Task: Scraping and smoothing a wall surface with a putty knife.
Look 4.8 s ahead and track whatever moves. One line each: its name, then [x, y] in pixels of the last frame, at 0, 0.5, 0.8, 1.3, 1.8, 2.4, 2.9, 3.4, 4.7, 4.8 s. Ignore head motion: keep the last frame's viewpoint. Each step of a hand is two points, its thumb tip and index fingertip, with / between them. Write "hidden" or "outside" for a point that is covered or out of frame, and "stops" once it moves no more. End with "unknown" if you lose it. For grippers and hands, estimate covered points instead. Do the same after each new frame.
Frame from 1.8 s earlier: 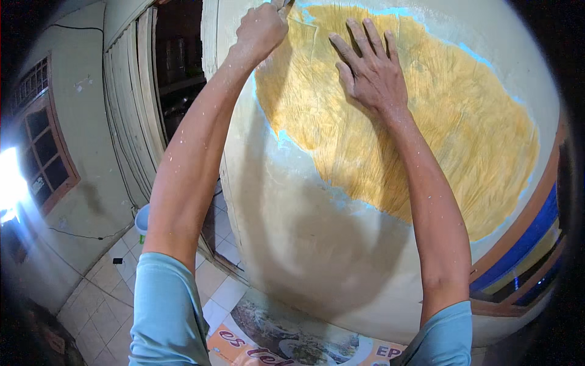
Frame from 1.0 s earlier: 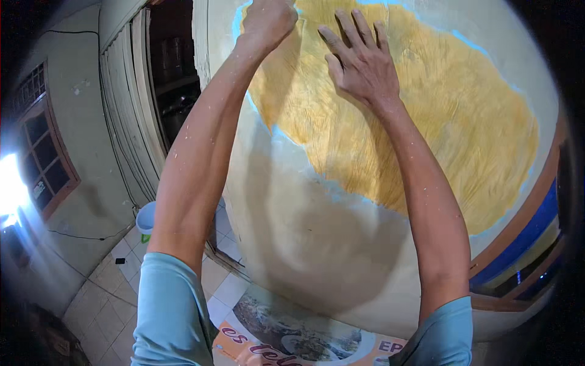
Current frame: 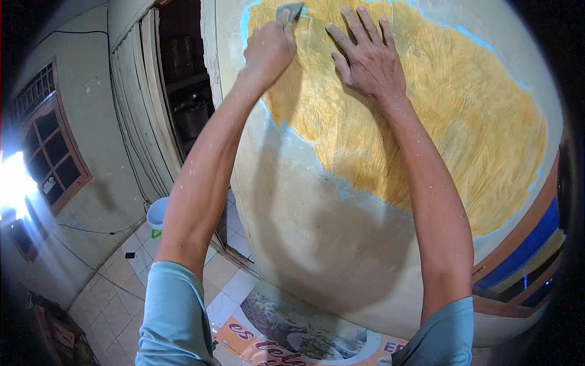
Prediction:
metal putty knife: [289, 16] [268, 12] [256, 10] [252, 15] [249, 19] [245, 12] [252, 30] [259, 69] [255, 96] [254, 117]
left hand: [284, 25]/[279, 24] [255, 6]/[243, 13] [257, 12]/[248, 13] [245, 13]/[233, 19] [252, 31]/[243, 33] [249, 25]/[246, 22] [251, 39]/[245, 42] [259, 82]/[254, 68] [256, 111]/[250, 96] [256, 130]/[251, 112]

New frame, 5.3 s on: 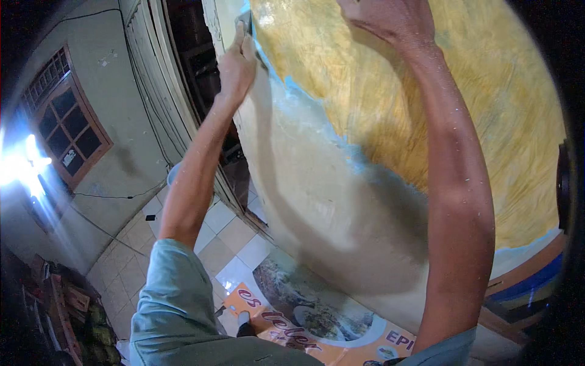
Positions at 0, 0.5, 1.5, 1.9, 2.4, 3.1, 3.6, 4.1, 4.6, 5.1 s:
metal putty knife: [243, 25] outside [256, 10] outside outside [272, 28] [253, 2] [272, 48] [271, 78] [270, 44]
left hand: [251, 41]/[241, 27] [238, 16]/[238, 4] [259, 41]/[255, 8] [252, 4]/outside outside [267, 59]/[268, 28] [257, 33]/[251, 4] [270, 80]/[266, 45] [262, 105]/[266, 73] [267, 74]/[266, 41]

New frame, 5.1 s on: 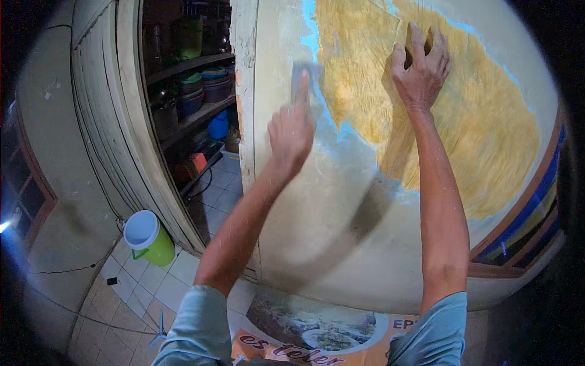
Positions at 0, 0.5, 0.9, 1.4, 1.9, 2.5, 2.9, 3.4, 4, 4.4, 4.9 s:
metal putty knife: [304, 81] [298, 53] [301, 63] [292, 21] [295, 17] [299, 13] [298, 9] [297, 2] outside outside [297, 70]
left hand: [297, 113]/[299, 76] [289, 81]/[292, 45] [294, 90]/[294, 55] [296, 41]/[294, 29] [284, 33]/[284, 28] [292, 32]/[291, 32] [295, 12]/[293, 11] [290, 18]/[291, 1] [290, 19]/[290, 6] [292, 18]/[295, 4] [289, 100]/[291, 62]

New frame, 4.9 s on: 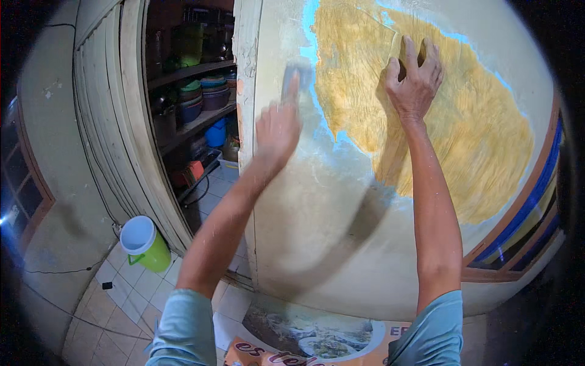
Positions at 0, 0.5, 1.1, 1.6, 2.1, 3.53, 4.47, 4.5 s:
metal putty knife: [295, 81] [297, 137] [304, 127] [298, 48] [295, 30] [332, 112] [347, 144] [348, 144]
left hand: [287, 109]/[290, 73] [285, 160]/[291, 126] [292, 152]/[298, 116] [294, 83]/[295, 57] [294, 56]/[293, 44] [319, 145]/[328, 108] [335, 180]/[342, 154] [337, 174]/[343, 149]
right hand: [393, 58]/[404, 36] [394, 54]/[403, 33] [357, 78]/[347, 53] [371, 70]/[364, 47] [371, 68]/[364, 46] [372, 69]/[369, 45] [376, 69]/[377, 47] [373, 70]/[375, 48]

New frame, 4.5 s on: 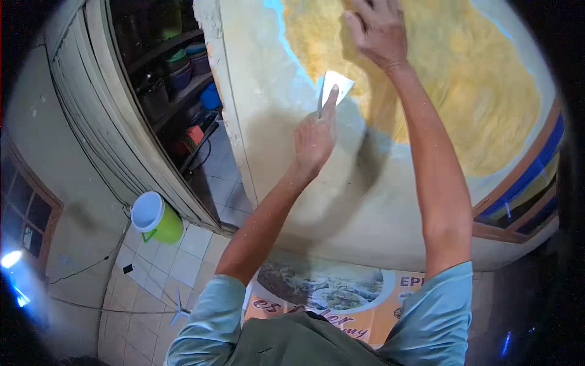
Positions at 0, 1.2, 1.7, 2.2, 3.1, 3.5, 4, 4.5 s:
metal putty knife: [335, 91] [343, 135] [366, 129] [342, 92] [333, 91] [326, 79] [325, 71] [332, 86]
left hand: [326, 124]/[330, 97] [346, 163]/[344, 120] [290, 50]/[283, 16] [287, 50]/[269, 18] unknown
right hand: [350, 13]/outside [348, 142]/[343, 151] [366, 139]/[370, 119] [338, 106]/[338, 86] [328, 101]/[332, 85] [323, 91]/[327, 74] [319, 84]/[324, 67] [323, 92]/[328, 75]

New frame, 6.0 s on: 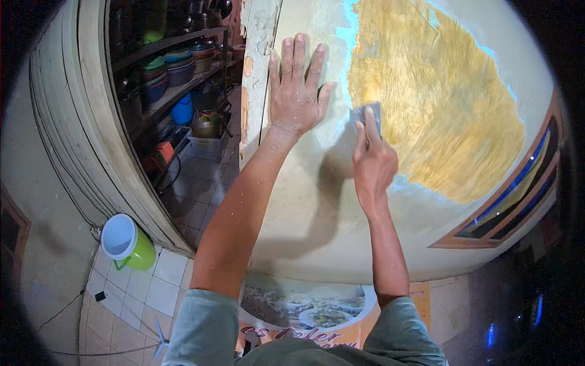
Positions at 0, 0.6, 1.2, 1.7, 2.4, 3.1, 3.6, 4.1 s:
metal putty knife: [367, 119] [368, 117] [368, 119] [368, 120] [368, 121] [367, 114] [366, 101] [364, 89]
right hand: [363, 126]/[369, 111] [361, 123]/[368, 109] [362, 124]/[367, 109] [361, 122]/[366, 110] [359, 123]/[366, 110] [359, 116]/[366, 102] [360, 108]/[369, 96] [354, 98]/[364, 84]

